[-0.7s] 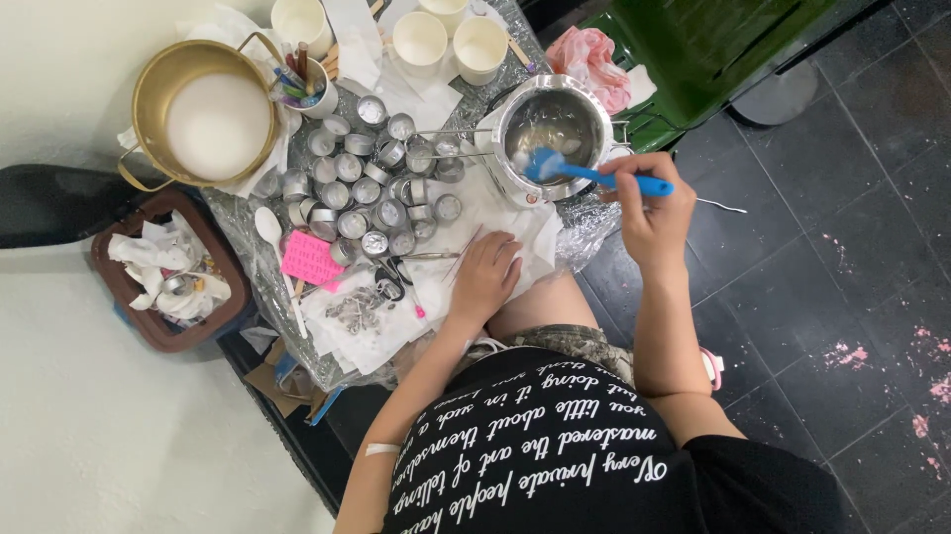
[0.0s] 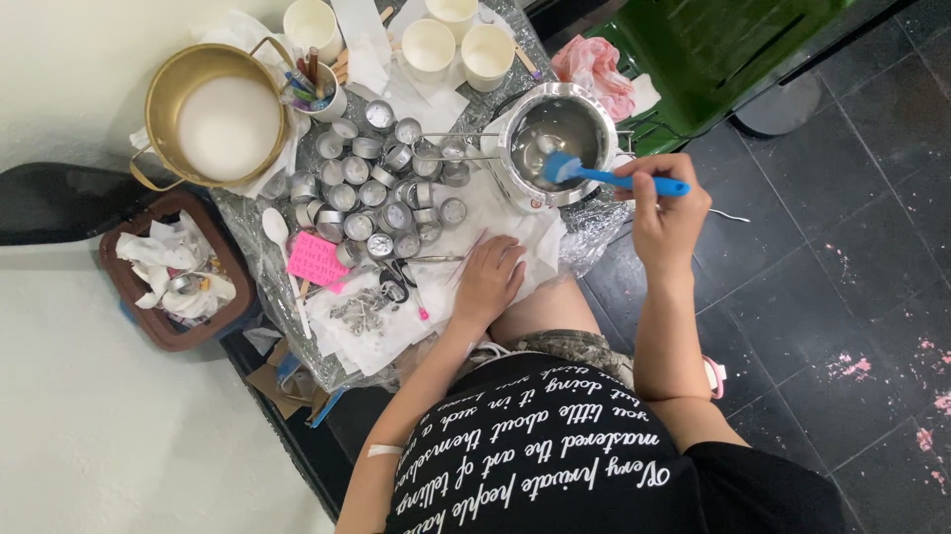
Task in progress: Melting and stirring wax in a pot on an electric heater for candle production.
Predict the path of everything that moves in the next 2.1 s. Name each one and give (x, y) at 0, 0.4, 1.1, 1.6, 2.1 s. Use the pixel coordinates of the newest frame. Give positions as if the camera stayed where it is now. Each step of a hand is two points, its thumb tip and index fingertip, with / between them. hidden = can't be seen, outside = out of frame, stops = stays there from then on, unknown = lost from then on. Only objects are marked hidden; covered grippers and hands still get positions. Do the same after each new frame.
blue silicone spatula: (612, 178) (605, 174) stops
right hand: (639, 166)/(638, 170) (630, 161)/(628, 166) stops

